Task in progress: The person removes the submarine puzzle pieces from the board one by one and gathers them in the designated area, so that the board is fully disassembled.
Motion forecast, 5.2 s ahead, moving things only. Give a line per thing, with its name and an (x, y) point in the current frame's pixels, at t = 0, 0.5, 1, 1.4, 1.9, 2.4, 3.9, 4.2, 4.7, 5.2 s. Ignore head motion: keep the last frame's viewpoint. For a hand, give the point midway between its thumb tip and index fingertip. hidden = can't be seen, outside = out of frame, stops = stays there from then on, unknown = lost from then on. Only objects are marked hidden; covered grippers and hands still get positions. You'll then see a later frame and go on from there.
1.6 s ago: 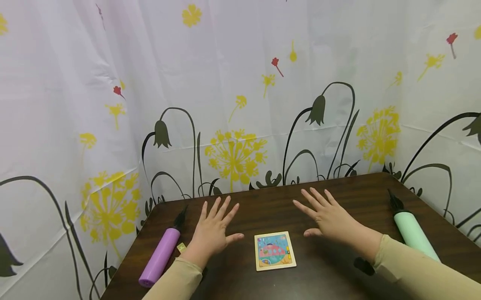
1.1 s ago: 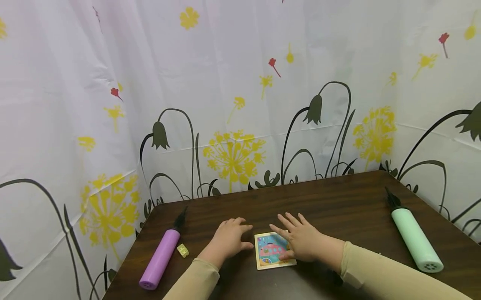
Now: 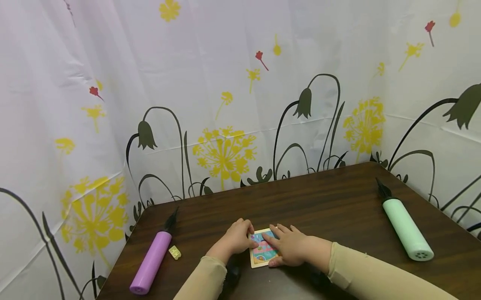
blue corner puzzle piece with pink spot: (256, 238) (256, 237) (250, 235) (219, 237) (212, 242) stops
blue edge puzzle piece with two tabs: (267, 235) (267, 235) (267, 235) (267, 235) (267, 235) (267, 235) (265, 236) (264, 235) (241, 224) (231, 237)
left hand: (246, 238) (245, 236) (237, 228) (208, 230) (201, 234) (247, 236) (251, 233) (251, 230) (228, 222) (218, 230)

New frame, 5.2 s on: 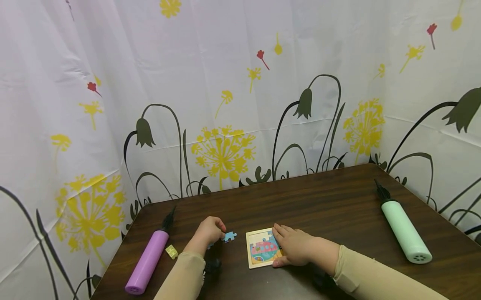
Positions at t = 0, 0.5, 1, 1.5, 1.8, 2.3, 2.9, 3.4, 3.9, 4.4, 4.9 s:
square wooden puzzle board: (265, 247) (265, 247) (265, 247) (265, 247) (265, 247) (271, 248) (271, 247) (273, 245) (278, 243) stops
light blue corner puzzle piece: (271, 235) (271, 235) (272, 235) (271, 235) (273, 234) (276, 234) (255, 225) (246, 231) hidden hidden hidden
pink patterned edge puzzle piece: (255, 249) (255, 249) (255, 249) (255, 249) (255, 249) (255, 249) (255, 249) (255, 249) (255, 249) (268, 239) (267, 240)
left hand: (216, 230) (255, 235) (261, 237) (261, 237) (262, 235) (266, 237) (243, 228) (234, 232) (252, 236) (255, 242) (253, 237)

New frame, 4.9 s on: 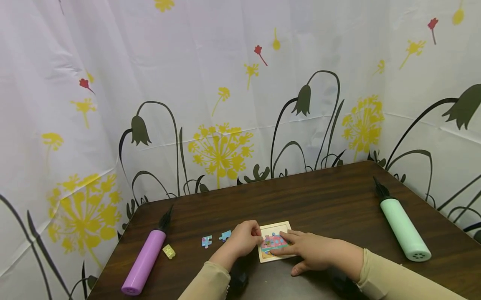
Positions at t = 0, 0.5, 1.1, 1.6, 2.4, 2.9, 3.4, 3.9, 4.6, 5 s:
pink patterned edge puzzle piece: (265, 242) (235, 238) (204, 264) stops
pink four-sided puzzle piece: (275, 241) (275, 241) (275, 241) (275, 241) (275, 242) (276, 241) (255, 232) (225, 260) stops
left hand: (252, 236) (222, 233) (192, 252) (240, 238) (263, 239) (263, 237) (242, 227) (213, 251) (222, 244) (253, 239)

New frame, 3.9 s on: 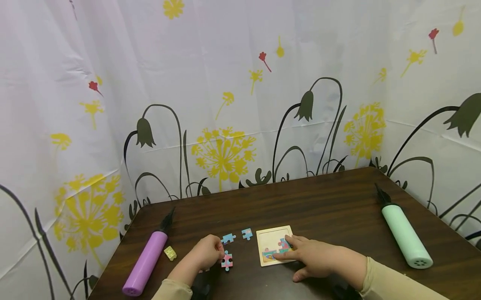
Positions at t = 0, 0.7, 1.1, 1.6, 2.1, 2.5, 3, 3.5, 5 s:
pink, blue and yellow puzzle piece: (284, 244) (284, 244) (284, 244) (285, 243) (285, 239) (281, 237) (250, 237) (248, 256) hidden
left hand: (214, 253) (223, 246) (254, 242) (273, 242) (273, 240) (266, 232) (237, 234) (235, 248) (249, 247)

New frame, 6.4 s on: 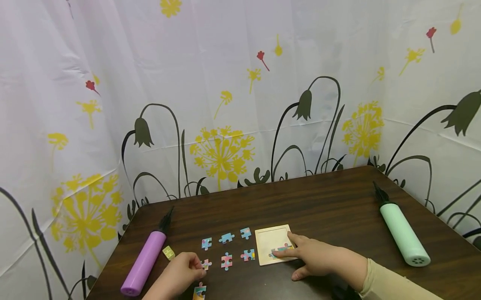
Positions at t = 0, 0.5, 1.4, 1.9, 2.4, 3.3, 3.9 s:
teal edge puzzle piece: (277, 252) (277, 252) (276, 253) (278, 252) (273, 249) (222, 282) (222, 283)
left hand: (195, 270) (245, 249) (265, 252) (265, 252) (259, 245) (208, 272) (210, 267)

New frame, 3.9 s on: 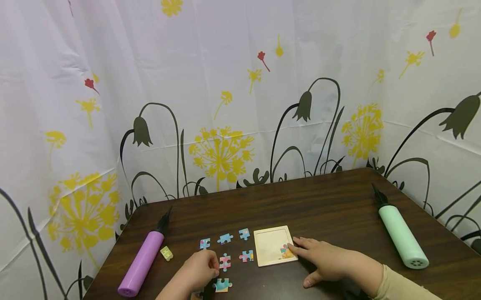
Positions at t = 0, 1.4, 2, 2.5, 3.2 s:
orange and blue puzzle piece with pink tab: (286, 253) (288, 251) (288, 251) (281, 254) (243, 274)
left hand: (208, 268) (275, 250) (277, 249) (269, 244) (233, 261)

